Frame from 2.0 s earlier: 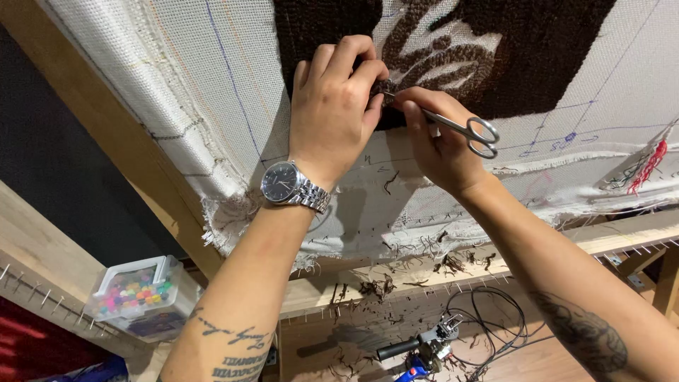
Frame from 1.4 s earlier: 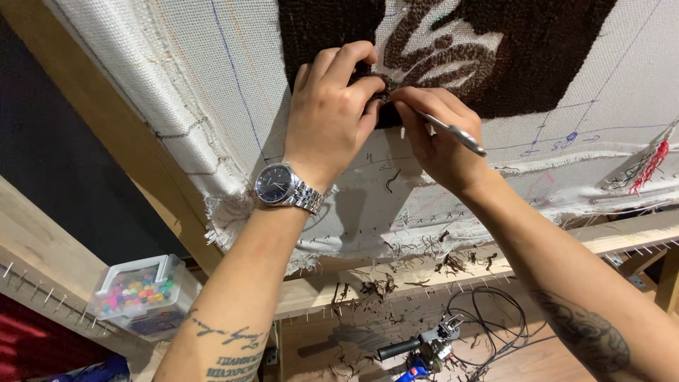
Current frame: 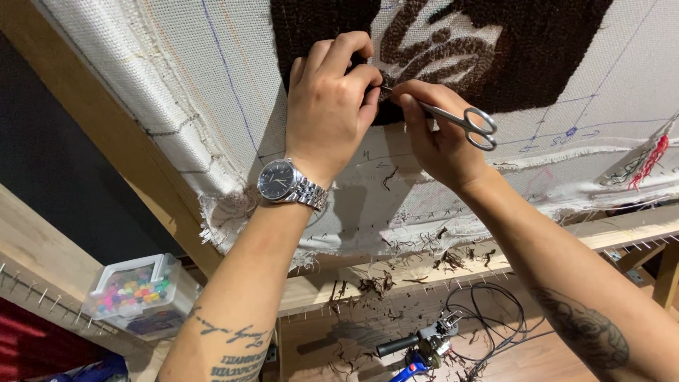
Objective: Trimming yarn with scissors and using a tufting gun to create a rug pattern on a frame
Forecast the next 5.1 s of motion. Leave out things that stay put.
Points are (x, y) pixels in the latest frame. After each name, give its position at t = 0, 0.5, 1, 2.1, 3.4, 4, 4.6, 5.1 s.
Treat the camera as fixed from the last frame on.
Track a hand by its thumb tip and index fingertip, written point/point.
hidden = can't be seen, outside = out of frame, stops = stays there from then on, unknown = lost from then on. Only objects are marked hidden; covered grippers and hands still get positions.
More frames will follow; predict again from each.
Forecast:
silver metal scissors: (450, 118) (459, 117) (441, 114) (454, 117) (449, 117) (432, 115) (433, 113) (446, 113)
left hand: (374, 86)/(372, 88) (374, 92)/(375, 81) (371, 95)/(375, 81) (373, 96)/(373, 81) (370, 99)/(373, 80) (363, 110)/(373, 78) stops

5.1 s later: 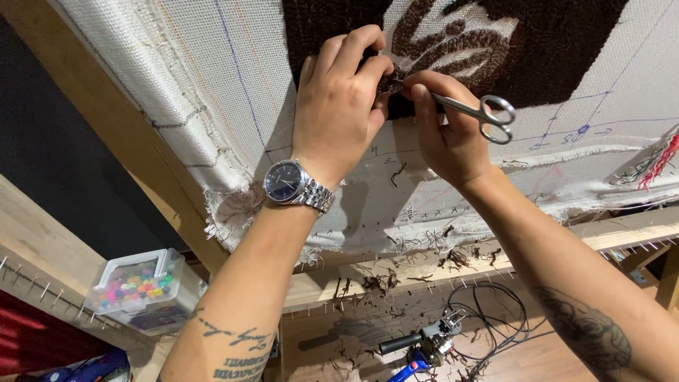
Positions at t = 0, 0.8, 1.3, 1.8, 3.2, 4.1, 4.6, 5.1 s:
silver metal scissors: (462, 107) (461, 108) (444, 106) (453, 104) (469, 109) (461, 111) (486, 111) (497, 126)
left hand: (377, 101)/(387, 72) (380, 99)/(387, 70) (374, 103)/(386, 71) (376, 104)/(386, 71) (377, 101)/(387, 73) (377, 99)/(387, 72) (388, 91)/(390, 73) (398, 90)/(392, 90)
right hand: (419, 88)/(410, 82) (420, 88)/(410, 81) (406, 87)/(400, 82) (412, 87)/(403, 81) (425, 89)/(414, 83) (420, 90)/(408, 84) (439, 91)/(423, 84) (453, 107)/(435, 97)

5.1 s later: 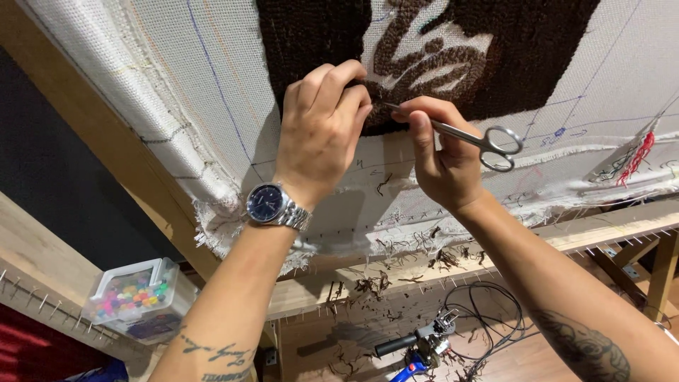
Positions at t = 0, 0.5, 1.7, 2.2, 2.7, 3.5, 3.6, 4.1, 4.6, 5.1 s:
silver metal scissors: (459, 134) (454, 129) (429, 154) (458, 136) (432, 135) (429, 140) (432, 152) (422, 187) (461, 148) (440, 131)
left hand: (370, 102)/(365, 103) (368, 152)/(366, 141) (438, 190)/(442, 183) (439, 142)/(406, 123) (374, 125)/(373, 124) (407, 152)/(390, 165) (423, 169)/(397, 160) (421, 212)/(416, 231) (372, 116)/(382, 79) (364, 113)/(379, 74)
right hand: (418, 118)/(404, 109) (416, 114)/(402, 106) (464, 149)/(445, 127) (460, 186)/(456, 158) (459, 160)/(463, 135) (453, 170)/(464, 148) (456, 184)/(459, 164) (441, 183)/(416, 162) (420, 119)/(403, 104) (399, 112)/(393, 102)

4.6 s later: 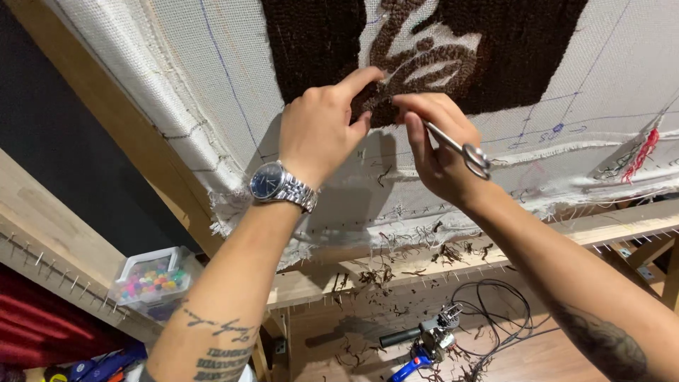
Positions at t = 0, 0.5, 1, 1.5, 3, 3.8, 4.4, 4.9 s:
silver metal scissors: (449, 141) (431, 126) (430, 131) (418, 125) (418, 127) (418, 126) (429, 131) (444, 135)
left hand: (370, 113)/(380, 79) (363, 110)/(377, 74) (364, 107)/(378, 75) (361, 107)/(379, 75) (366, 100)/(378, 73) (359, 104)/(377, 72) (357, 111)/(375, 74) (376, 94)/(379, 73)
right hand: (411, 115)/(397, 102) (394, 109)/(389, 100) (395, 108)/(385, 101) (384, 104)/(377, 98) (384, 105)/(377, 98) (384, 103)/(375, 97) (393, 106)/(383, 99) (408, 114)/(394, 102)

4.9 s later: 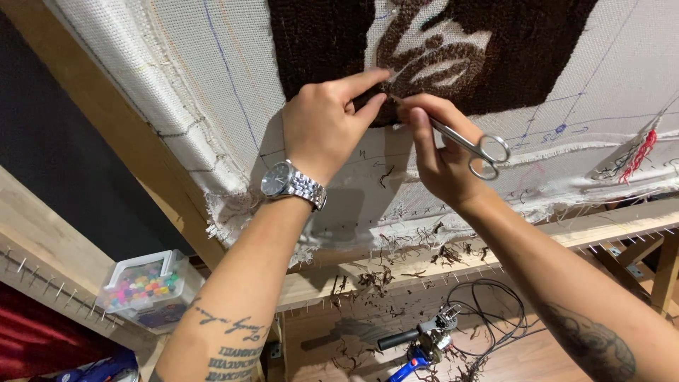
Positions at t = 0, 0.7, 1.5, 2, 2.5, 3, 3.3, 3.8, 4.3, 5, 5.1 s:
silver metal scissors: (456, 137) (540, 234) (611, 323) (623, 307) (519, 342) (350, 307) (277, 305) (273, 305) (281, 301) stops
tufting gun with blue handle: (431, 338) (431, 338) (431, 338) (431, 338) (431, 338) (431, 338) (431, 338) (431, 338) (431, 338) (443, 349) (452, 358)
left hand: (383, 94)/(386, 72) (394, 114)/(384, 69) (459, 190)/(458, 126) (419, 201)/(397, 131) outside (333, 340)/(333, 329) (254, 329)/(263, 320) (262, 328)/(256, 335) (465, 372)/(453, 363) (461, 358)/(442, 352) (466, 363)/(442, 355)
right hand: (419, 115)/(404, 102) (502, 217)/(486, 204) (597, 311)/(574, 300) (622, 328)/(609, 361) outside/(547, 366) outside outside outside outside (605, 375)/(589, 356) (625, 380)/(611, 360)

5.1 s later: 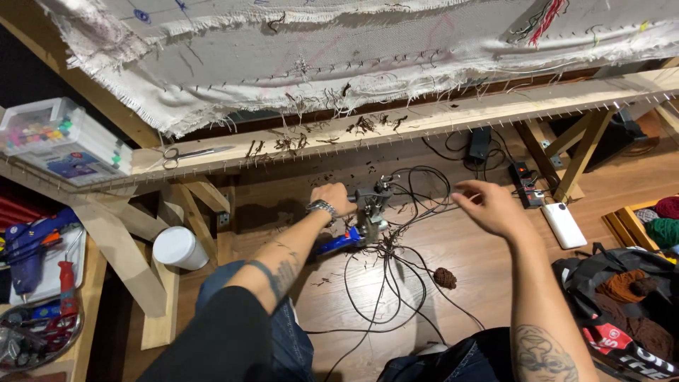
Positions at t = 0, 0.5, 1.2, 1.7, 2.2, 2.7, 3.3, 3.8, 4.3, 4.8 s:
tufting gun with blue handle: (368, 218) (459, 184) (440, 143) (422, 160) (449, 138) (454, 138) (446, 109) (456, 119) (446, 140) (449, 154)
left hand: (358, 207)/(343, 204) (361, 186)/(357, 193) (354, 169)/(350, 173) (375, 175)/(371, 172) (364, 185)/(363, 173) (365, 174)/(365, 172) (356, 157)/(357, 177) (351, 161)/(356, 175) (380, 155)/(353, 144) (362, 148)/(362, 165)
right hand: (451, 200)/(452, 190) (567, 182)/(505, 194) (468, 177)/(465, 179) (441, 205)/(455, 235) (484, 176)/(475, 197) (523, 173)/(461, 189) (396, 187)/(386, 196) (594, 181)/(457, 176) (463, 245)/(447, 214) (508, 271)/(440, 212)

